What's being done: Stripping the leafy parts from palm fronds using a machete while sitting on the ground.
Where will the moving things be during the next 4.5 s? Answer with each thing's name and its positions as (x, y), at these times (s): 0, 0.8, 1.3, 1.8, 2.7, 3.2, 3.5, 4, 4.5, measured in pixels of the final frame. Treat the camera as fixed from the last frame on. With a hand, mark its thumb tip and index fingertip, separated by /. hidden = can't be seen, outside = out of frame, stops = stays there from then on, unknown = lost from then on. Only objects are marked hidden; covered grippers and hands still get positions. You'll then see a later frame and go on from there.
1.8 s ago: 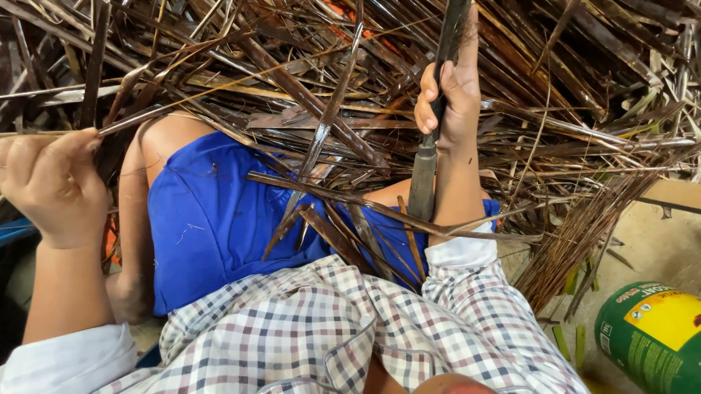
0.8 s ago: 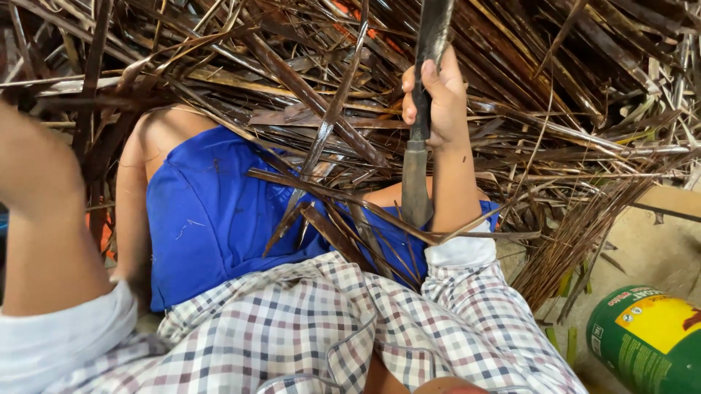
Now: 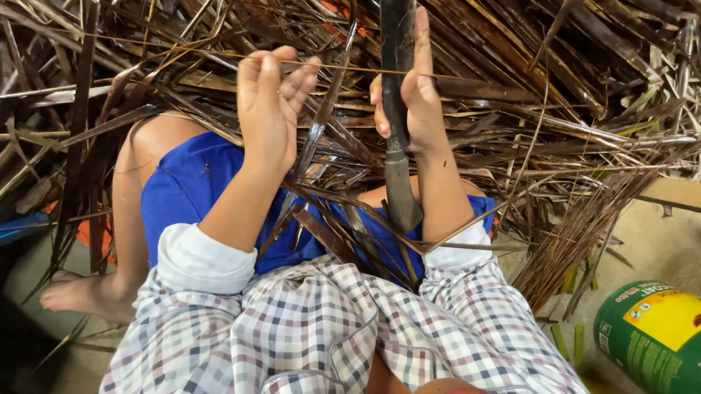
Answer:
machete: (396, 60) (364, 72) (394, 64) (314, 86) (308, 88) (300, 91) (324, 79) (392, 57) (303, 89)
brown palm leaflet with thin midrib: (334, 68) (318, 84) (278, 77) (305, 51) (319, 35) (318, 38) (328, 46) (306, 48) (331, 55)
left hand: (269, 61)/(274, 62) (284, 55)/(285, 55) (244, 44)/(251, 25) (282, 63)/(300, 55) (271, 75)/(289, 88) (274, 80)/(286, 97) (279, 74)/(294, 69) (263, 89)/(281, 87) (279, 93)/(284, 122)
right hand: (410, 83)/(421, 16) (361, 83)/(365, 67) (397, 79)/(395, 64) (334, 126)/(326, 106) (335, 132)/(322, 108) (330, 136)/(318, 113) (348, 122)/(339, 94) (394, 83)/(394, 47) (331, 132)/(317, 100)

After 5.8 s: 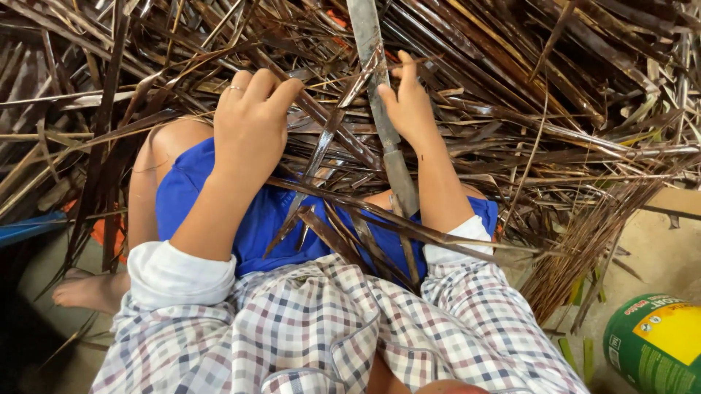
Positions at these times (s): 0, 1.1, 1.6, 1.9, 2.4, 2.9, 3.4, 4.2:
machete: (375, 74) (354, 101) (354, 101) (354, 101) (354, 101) (354, 101) (354, 101) (359, 111)
brown palm leaflet with thin midrib: (329, 79) (592, 294) (605, 260) hidden hidden hidden hidden hidden
brown palm leaflet with thin midrib: hidden hidden hidden hidden (453, 31) (453, 4) (335, 20) (274, 3)
left hand: (271, 94)/(293, 89) (233, 84)/(239, 88) (333, 291)/(358, 268) (326, 230)/(340, 223) (325, 173)/(334, 173) (333, 171)/(341, 173) (313, 134)/(322, 116) (269, 99)/(289, 99)
right hand: (383, 85)/(403, 52) (561, 347)/(564, 341) (564, 323)/(576, 322) (512, 117)/(513, 100) (487, 93)/(498, 77) (491, 54)/(491, 54) (324, 80)/(316, 70) (343, 110)/(358, 92)

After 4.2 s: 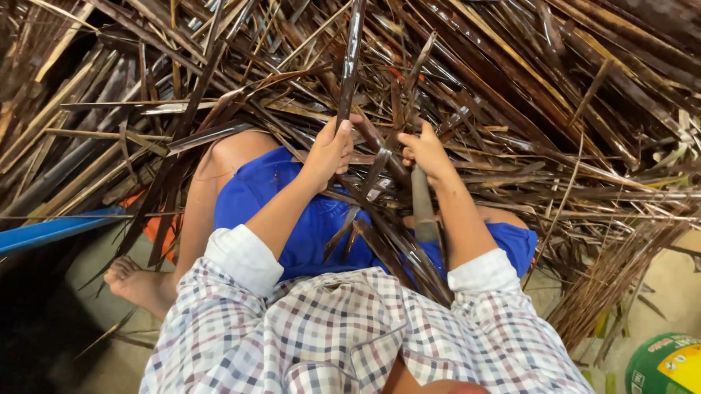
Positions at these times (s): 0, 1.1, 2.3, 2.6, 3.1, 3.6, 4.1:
machete: (414, 137) (374, 134) (382, 131) (382, 133) (384, 135) (379, 140) (386, 130)
brown palm leaflet with thin midrib: (355, 38) (468, 77) (492, 99) (438, 91) (424, 88) (423, 89) (457, 67)
left hand: (345, 122)/(361, 123) (373, 143)/(384, 141) (366, 156)/(377, 160) (372, 152)/(385, 158) (377, 144)/(392, 139) (379, 147)/(383, 143) (380, 147)/(384, 146)
right hand: (401, 136)/(413, 120) (391, 165)/(381, 159) (397, 159)/(386, 156) (398, 159)/(391, 159) (390, 159)/(395, 139) (387, 162)/(391, 124) (393, 154)/(396, 123)

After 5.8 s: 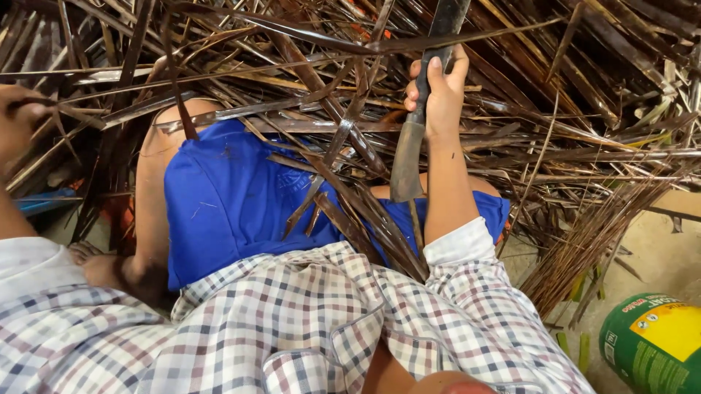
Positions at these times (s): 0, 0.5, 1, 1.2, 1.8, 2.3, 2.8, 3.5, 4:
machete: (437, 53) (458, 49) (470, 51) (453, 59) (344, 93) (353, 92) (366, 87) (424, 68) (432, 68)
brown palm leaflet with thin midrib: (345, 46) (284, 37) (268, 24) (259, 42) (387, 71) (439, 53) (435, 50) (391, 67) (378, 71)
right hand: (434, 58)/(446, 42) (456, 53)/(464, 38) (466, 50)/(483, 36) (450, 57)/(471, 38) (362, 132)/(381, 72) (372, 129)/(369, 77) (376, 120)/(383, 63) (427, 91)/(440, 43) (435, 85)/(451, 38)

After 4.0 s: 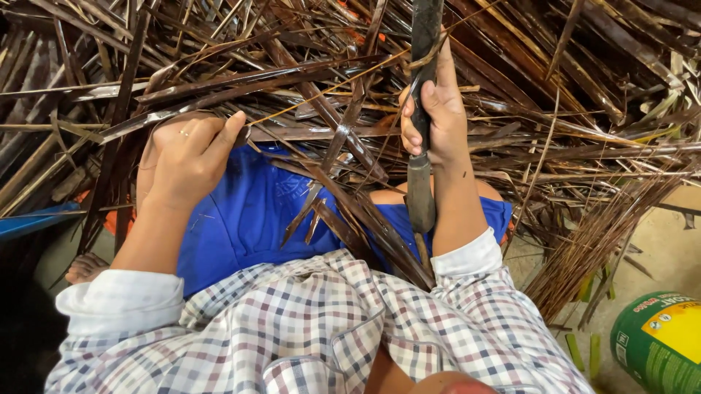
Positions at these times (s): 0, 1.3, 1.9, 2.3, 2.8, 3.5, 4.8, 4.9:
machete: (423, 68) (427, 63) (461, 57) (387, 71) (329, 82) (394, 89) (421, 73) (426, 69)
brown palm leaflet with thin midrib: (367, 73) (292, 92) (263, 83) (301, 73) (384, 32) (361, 94) (354, 34) (343, 36)
left hand: (224, 130)/(238, 114) (94, 159)/(105, 151) (76, 195)/(74, 181) (219, 99)/(226, 87) (333, 100)/(337, 86) (298, 129)/(313, 123) outside outside
right hand: (426, 86)/(442, 37) (426, 85)/(448, 37) (459, 66)/(491, 22) (384, 93)/(393, 48) (343, 122)/(349, 71) (397, 101)/(413, 50) (418, 91)/(418, 62) (425, 92)/(421, 67)

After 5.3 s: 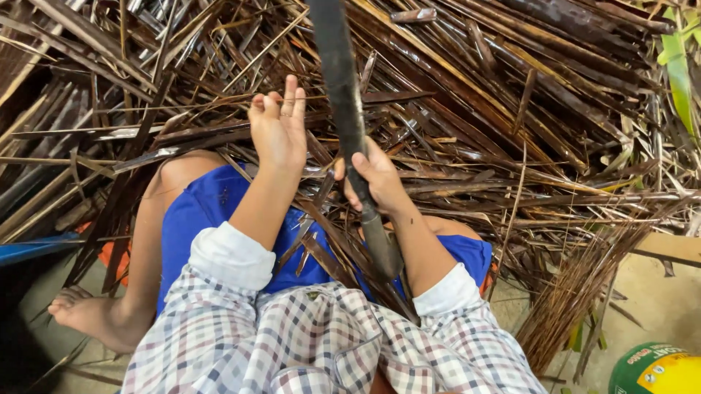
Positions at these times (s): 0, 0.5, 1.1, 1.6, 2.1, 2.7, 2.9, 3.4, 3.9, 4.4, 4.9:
machete: (348, 123) (366, 121) (370, 123) (391, 119) (376, 126) (370, 128) (370, 130) (380, 128) (370, 130) (427, 120) (343, 139)
brown palm leaflet with thin midrib: (307, 101) (338, 115) (403, 116) (428, 106) (411, 104) (404, 86) (410, 86) (422, 84) (421, 78) (388, 110) (372, 89)
left hand: (263, 100)/(261, 99) (296, 117)/(287, 120) (339, 115)/(332, 117) (376, 123)/(377, 108) (361, 123)/(365, 117) (357, 122)/(361, 115) (357, 122)/(367, 113) (361, 112)/(368, 123) (362, 108)/(373, 104) (319, 126)/(324, 130) (318, 130)/(326, 139)
right hand: (356, 153)/(345, 140) (368, 138)/(371, 110) (371, 135)/(369, 113) (388, 129)/(394, 104) (375, 136)/(379, 106) (370, 138)/(378, 106) (371, 138)/(383, 104) (382, 139)/(395, 101) (373, 148)/(381, 107) (429, 118)/(437, 89) (349, 163)/(362, 115)

